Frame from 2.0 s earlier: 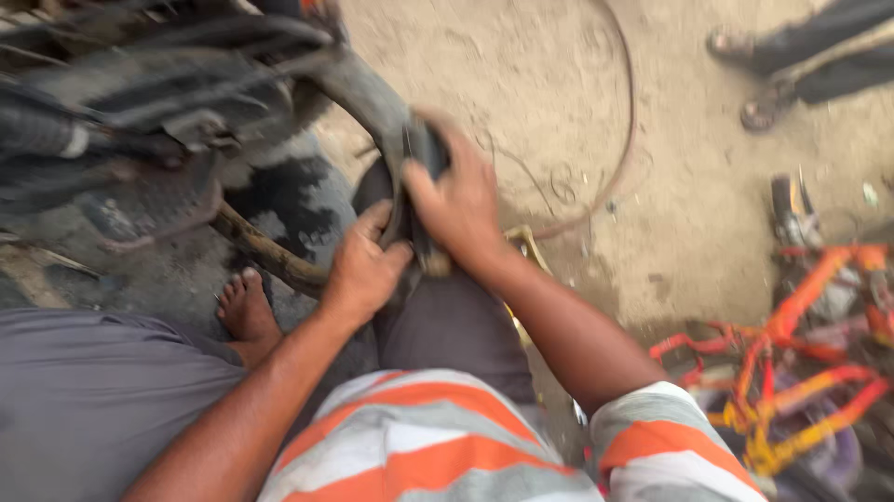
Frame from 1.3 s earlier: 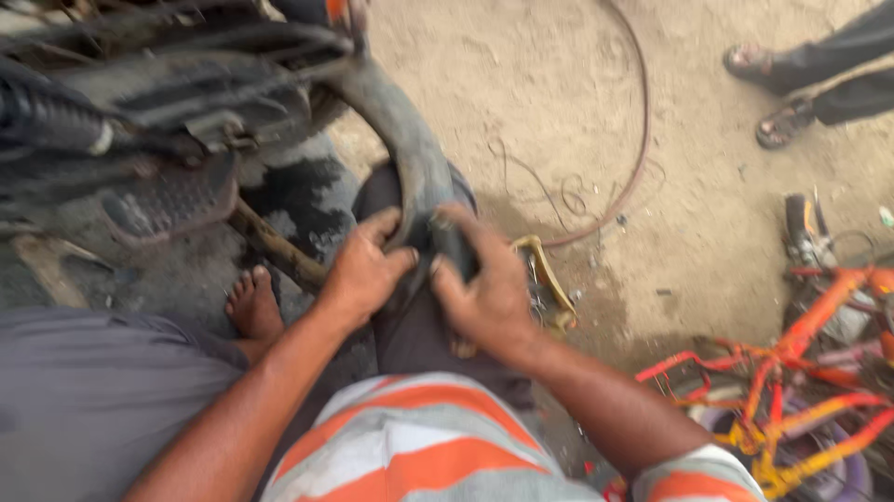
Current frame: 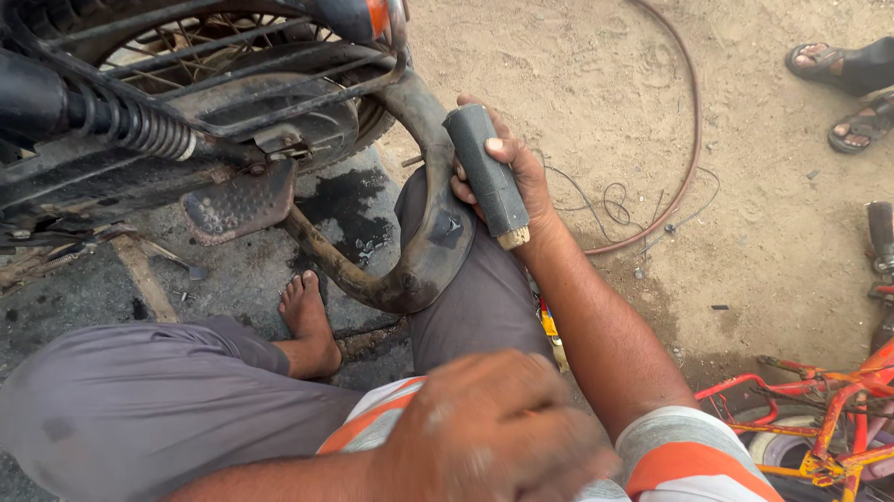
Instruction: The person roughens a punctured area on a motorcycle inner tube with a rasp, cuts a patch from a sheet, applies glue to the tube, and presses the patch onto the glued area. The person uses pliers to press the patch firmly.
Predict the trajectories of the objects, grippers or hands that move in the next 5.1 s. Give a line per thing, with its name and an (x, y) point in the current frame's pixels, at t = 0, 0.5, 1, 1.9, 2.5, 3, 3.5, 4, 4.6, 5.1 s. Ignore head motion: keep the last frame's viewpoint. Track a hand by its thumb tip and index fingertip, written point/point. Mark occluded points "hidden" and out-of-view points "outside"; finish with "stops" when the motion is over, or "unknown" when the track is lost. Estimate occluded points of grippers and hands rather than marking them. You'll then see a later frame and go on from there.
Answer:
dark cylindrical rasp with wooden core: (487, 176) (487, 176) (490, 271) (490, 276) (496, 185) (498, 155) (525, 191) (509, 280) (486, 178) (506, 149)
grey rubber motorcycle inner tube: (441, 179) (442, 174) (458, 185) (468, 182) (461, 178) (463, 173) (469, 184) (474, 187) (454, 165) (470, 174)
left hand: (596, 474)/(574, 452) (432, 237)/(417, 208) (453, 257)/(457, 238) (460, 256)/(464, 230) (465, 257)/(471, 228) (463, 253)/(473, 229) (461, 253)/(468, 228) (465, 256)/(475, 234) (463, 254)/(464, 225) (467, 252)/(467, 220)
right hand: (495, 146)/(466, 100) (491, 152)/(465, 101) (489, 249)/(508, 201) (489, 228)/(510, 182) (492, 153)/(508, 105) (495, 147)/(511, 97) (513, 165)/(535, 118) (498, 239)/(505, 193) (486, 162)/(498, 112) (498, 132)/(522, 77)

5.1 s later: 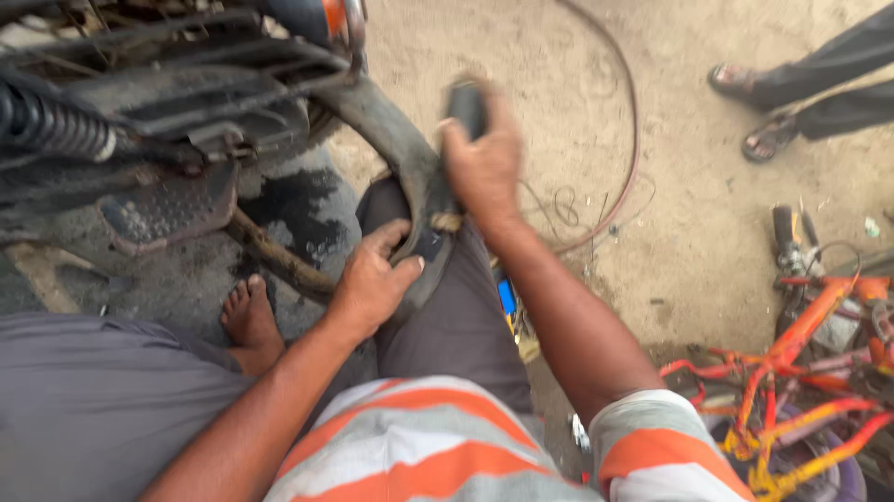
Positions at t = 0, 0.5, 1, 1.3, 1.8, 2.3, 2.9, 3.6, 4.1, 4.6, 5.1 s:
dark cylindrical rasp with wooden core: (457, 156) (473, 169) (447, 238) (457, 302) (456, 267) (456, 200) (489, 171) (460, 167) (467, 130) (448, 186) (454, 188)
grey rubber motorcycle inner tube: (420, 181) (422, 189) (412, 200) (422, 199) (424, 197) (420, 194) (427, 193) (424, 183) (421, 179) (402, 183) (405, 194)
left hand: (421, 261)/(420, 228) (418, 269)/(424, 240) (418, 285)/(426, 258) (421, 281)/(429, 253) (424, 281)/(429, 250) (424, 273)/(430, 236) (424, 270)/(433, 236) (424, 266)/(432, 232) (425, 265)/(435, 228) (342, 284)/(352, 261) (542, 492)/(559, 460)
right hand: (448, 139)/(469, 84) (474, 162)/(487, 121) (442, 212)/(456, 168) (454, 231)/(464, 185) (447, 227)/(466, 181) (453, 168)/(471, 122) (476, 156)/(491, 120) (453, 137)/(474, 84) (471, 120)/(494, 81) (449, 158)/(420, 111) (461, 161)/(431, 114)

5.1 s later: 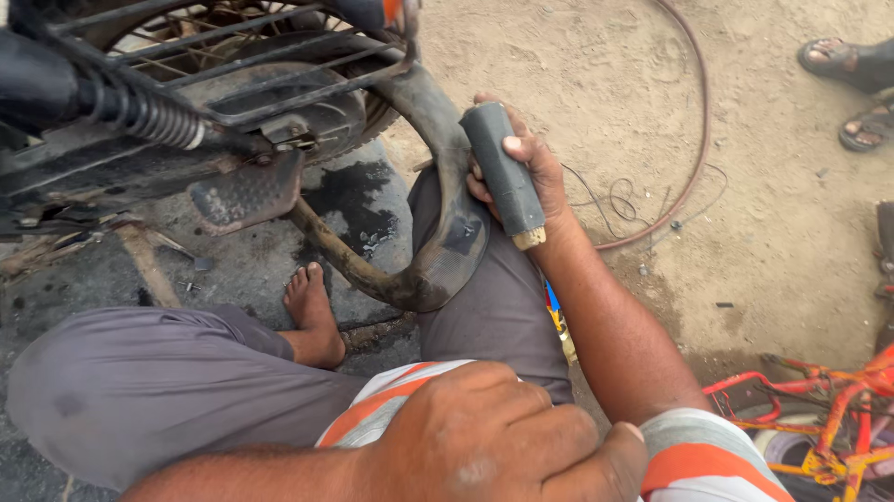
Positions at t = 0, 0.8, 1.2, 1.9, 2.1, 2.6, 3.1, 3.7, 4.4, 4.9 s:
dark cylindrical rasp with wooden core: (504, 176) (520, 265) (523, 201) (488, 184) (530, 221) (497, 272) (498, 227) (532, 170) (503, 193) (489, 152)
grey rubber motorcycle inner tube: (455, 181) (468, 187) (470, 182) (455, 170) (473, 178) (474, 176) (465, 170) (474, 176) (468, 172) (461, 165)
left hand: (591, 477)/(611, 445) (461, 253)/(462, 243) (465, 249)/(466, 236) (465, 247)/(467, 226) (471, 248)/(477, 231) (469, 246)/(476, 226) (470, 244)/(470, 223) (473, 244)/(477, 219) stops
right hand: (513, 147)/(482, 102) (511, 228)/(537, 181) (518, 171)/(536, 128) (485, 151)/(499, 102) (523, 167)/(534, 150) (496, 211)/(507, 163) (491, 187)/(506, 138) (522, 146)/(541, 104) (498, 166)/(516, 121) (490, 124)/(509, 76)

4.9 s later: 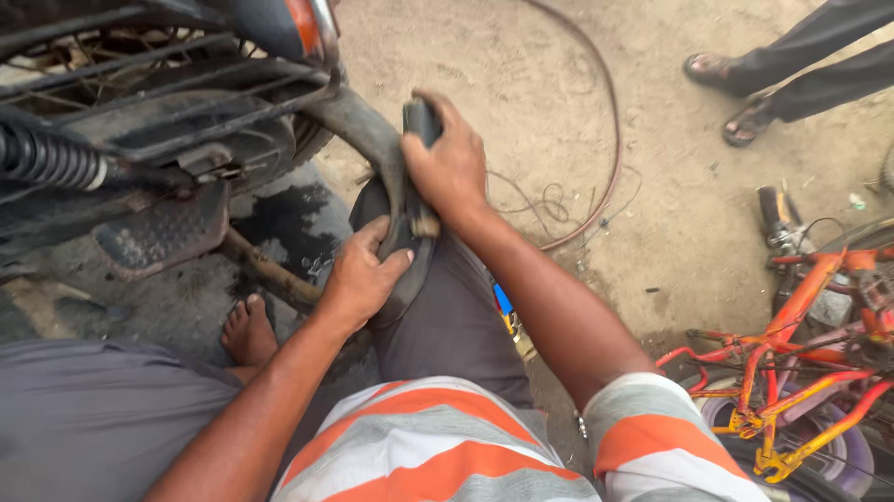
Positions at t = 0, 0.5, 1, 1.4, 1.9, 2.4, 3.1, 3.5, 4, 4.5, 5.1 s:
dark cylindrical rasp with wooden core: (422, 167) (444, 211) (461, 221) (420, 231) (428, 192) (440, 307) (436, 178) (416, 207) (417, 175) (475, 300) (423, 233)
grey rubber motorcycle inner tube: (395, 181) (395, 200) (404, 209) (388, 194) (397, 202) (406, 213) (400, 209) (385, 203) (388, 193) (389, 200) (376, 203)
left hand: (413, 254)/(418, 228) (337, 265)/(337, 235) (357, 254)/(378, 247) (349, 254)/(398, 250) (352, 248)/(401, 243) (348, 244)/(406, 257) (353, 240)/(411, 253) (352, 240)/(407, 249) (359, 235)/(399, 242) (378, 294)/(382, 260) (366, 307)/(375, 269)
right hand: (420, 140)/(434, 93) (444, 191)/(415, 146) (457, 198)/(466, 150) (413, 196)/(423, 145) (425, 151)/(441, 102) (435, 288)/(444, 237) (433, 160)/(449, 113) (409, 183)/(419, 136) (417, 150)/(428, 106) (448, 293)/(424, 227) (404, 187)/(386, 153)

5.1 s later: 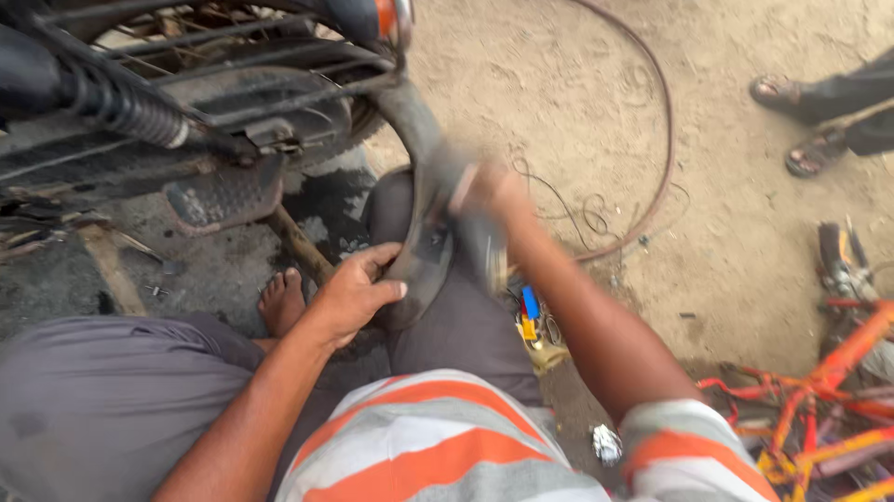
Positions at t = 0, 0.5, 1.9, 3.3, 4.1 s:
dark cylindrical rasp with wooden core: (472, 223) (463, 300) (470, 244) (511, 188) (469, 182)
grey rubber motorcycle inner tube: (427, 190) (451, 193) (447, 188) (452, 192) (438, 178)
left hand: (405, 290)/(418, 254) (440, 280)/(447, 257) (444, 277)/(451, 252) (446, 266)/(454, 247) (444, 261)/(449, 235)
right hand: (461, 175)/(446, 141) (473, 267)/(485, 224) (470, 216)/(486, 173) (507, 161)/(530, 118) (474, 158)/(488, 115)

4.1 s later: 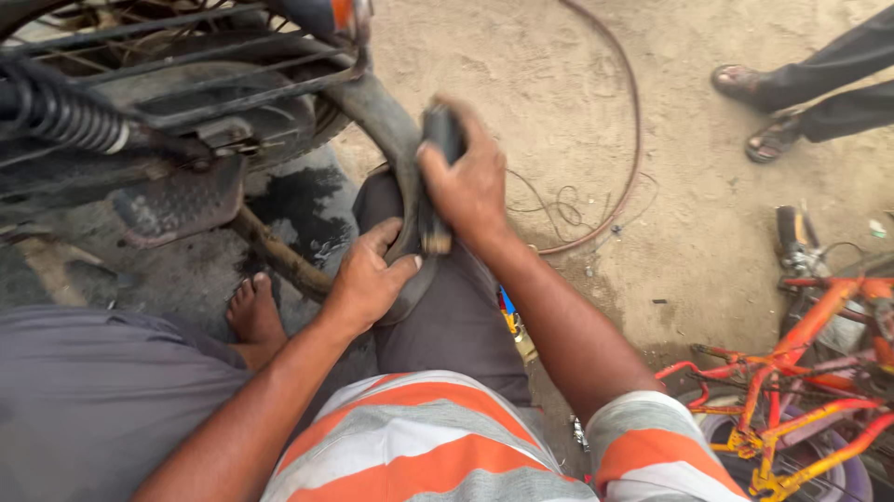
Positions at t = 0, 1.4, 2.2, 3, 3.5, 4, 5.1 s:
dark cylindrical rasp with wooden core: (439, 179) (441, 172) (441, 300) (481, 232) (463, 286) (457, 294) (441, 176)
grey rubber motorcycle inner tube: (407, 176) (400, 177) (417, 199) (425, 198) (425, 196) (424, 194) (412, 175)
left hand: (416, 261)/(420, 234) (336, 258)/(329, 231) (415, 282)/(421, 261) (419, 277)/(426, 251) (417, 276)/(427, 249) (426, 273)/(427, 257) (421, 263)/(425, 240)
right hand: (442, 154)/(455, 109) (441, 146)/(419, 105) (437, 265)/(450, 218) (473, 188)/(499, 159) (463, 229)/(469, 192) (449, 241)/(456, 193) (444, 152)/(456, 105)

